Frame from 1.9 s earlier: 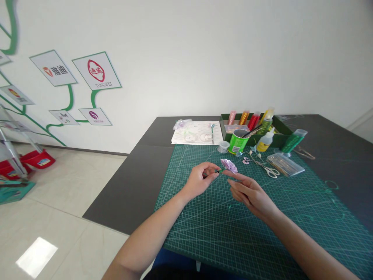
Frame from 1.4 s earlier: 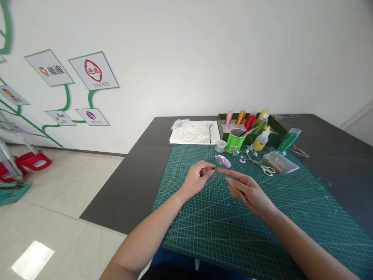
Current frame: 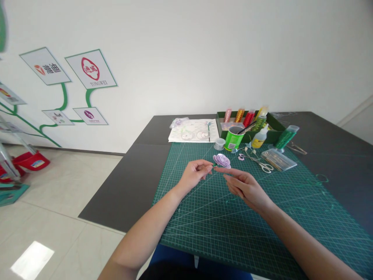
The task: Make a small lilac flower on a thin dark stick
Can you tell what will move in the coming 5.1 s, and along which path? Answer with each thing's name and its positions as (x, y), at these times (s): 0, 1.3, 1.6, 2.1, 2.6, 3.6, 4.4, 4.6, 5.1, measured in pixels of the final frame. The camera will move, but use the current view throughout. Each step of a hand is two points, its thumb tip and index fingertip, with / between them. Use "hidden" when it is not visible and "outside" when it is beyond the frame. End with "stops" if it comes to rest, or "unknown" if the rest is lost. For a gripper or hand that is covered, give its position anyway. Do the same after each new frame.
lilac flower on a thin dark stick: (221, 161) (228, 161) (229, 162) (231, 163) (227, 160) (225, 159) stops
left hand: (216, 167)/(215, 168) (217, 169)/(212, 169) (218, 169)/(214, 169) (219, 170)/(223, 167) (217, 168)/(218, 165) (214, 167)/(216, 167) stops

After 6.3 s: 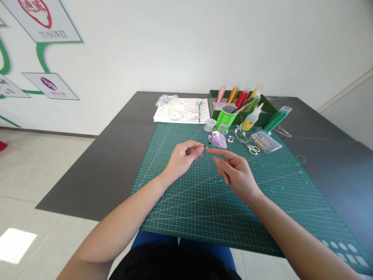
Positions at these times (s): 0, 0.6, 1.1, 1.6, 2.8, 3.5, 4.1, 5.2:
lilac flower on a thin dark stick: (217, 140) (220, 142) (221, 140) (220, 139) (214, 138) (219, 151) (229, 171) (224, 136)
left hand: (206, 149)/(206, 154) (209, 151)/(206, 151) (208, 149)/(208, 150) (207, 150)/(207, 150) (201, 147)/(203, 147) (203, 154)/(206, 156) (211, 166)/(214, 166) (213, 146)/(211, 143)
right hand: (213, 158)/(205, 151) (213, 157)/(207, 153) (213, 156)/(206, 154) (213, 157)/(206, 154) (212, 159)/(203, 155) (221, 162)/(211, 163) (239, 149)/(222, 142) (229, 142)/(233, 141)

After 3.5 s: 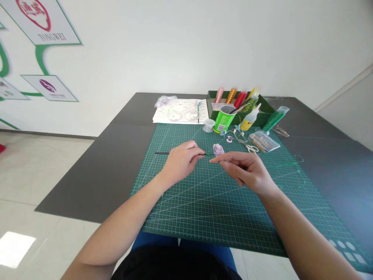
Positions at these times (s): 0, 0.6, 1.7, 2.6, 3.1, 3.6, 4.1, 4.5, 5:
lilac flower on a thin dark stick: (218, 151) (228, 171) (223, 137) (231, 145) (224, 148) (224, 151) (218, 157) (216, 155) (217, 148)
left hand: (202, 155)/(205, 156) (210, 166)/(213, 167) (211, 147)/(209, 143) (214, 150)/(222, 147) (209, 153)/(213, 152) (210, 155)/(213, 154) (202, 158)/(209, 155) (199, 157)/(206, 153) (203, 153)/(208, 151)
right hand: (220, 162)/(210, 163) (238, 150)/(221, 143) (228, 142)/(232, 141) (216, 151)/(218, 153) (211, 152)/(206, 149) (211, 154)/(203, 148) (208, 154)/(199, 155) (206, 155)/(199, 154) (206, 154)/(200, 148)

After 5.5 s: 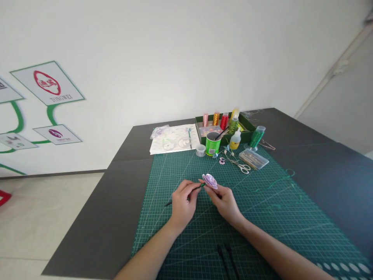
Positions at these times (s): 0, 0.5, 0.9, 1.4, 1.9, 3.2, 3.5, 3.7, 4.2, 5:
lilac flower on a thin dark stick: (210, 181) (207, 181) (206, 177) (205, 173) (226, 155) hidden hidden (274, 267) (203, 172) (204, 178)
left hand: (199, 189)/(203, 186) (196, 186)/(198, 185) (196, 185)/(199, 184) (194, 182)/(197, 183) (190, 173)/(201, 170) unknown
right hand: (204, 188)/(198, 184) (203, 189)/(197, 185) (203, 189)/(197, 187) (203, 194)/(194, 187) (220, 200)/(195, 189) unknown

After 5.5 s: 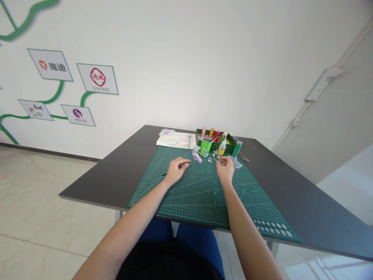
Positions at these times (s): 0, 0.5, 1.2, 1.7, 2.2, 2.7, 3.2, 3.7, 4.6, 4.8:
lilac flower on a thin dark stick: (197, 158) (197, 158) (196, 161) (201, 172) (205, 179) (203, 176) (205, 179) (203, 166) (196, 157) (196, 156)
left hand: (188, 164)/(191, 163) (188, 164)/(191, 162) (187, 166)/(189, 165) (191, 173)/(194, 173) (194, 179)/(197, 179) (193, 176)/(196, 177) (195, 179)/(197, 179) (195, 171)/(194, 170) (189, 163)/(190, 162) (189, 164)/(190, 161)
right hand: (218, 161)/(219, 159) (195, 166)/(191, 166) (194, 173)/(188, 171) (203, 168)/(197, 167) (204, 164)/(197, 161) (204, 163)/(197, 158) (204, 163)/(197, 159) (199, 171)/(194, 168) (200, 169)/(196, 170) (200, 170)/(196, 171)

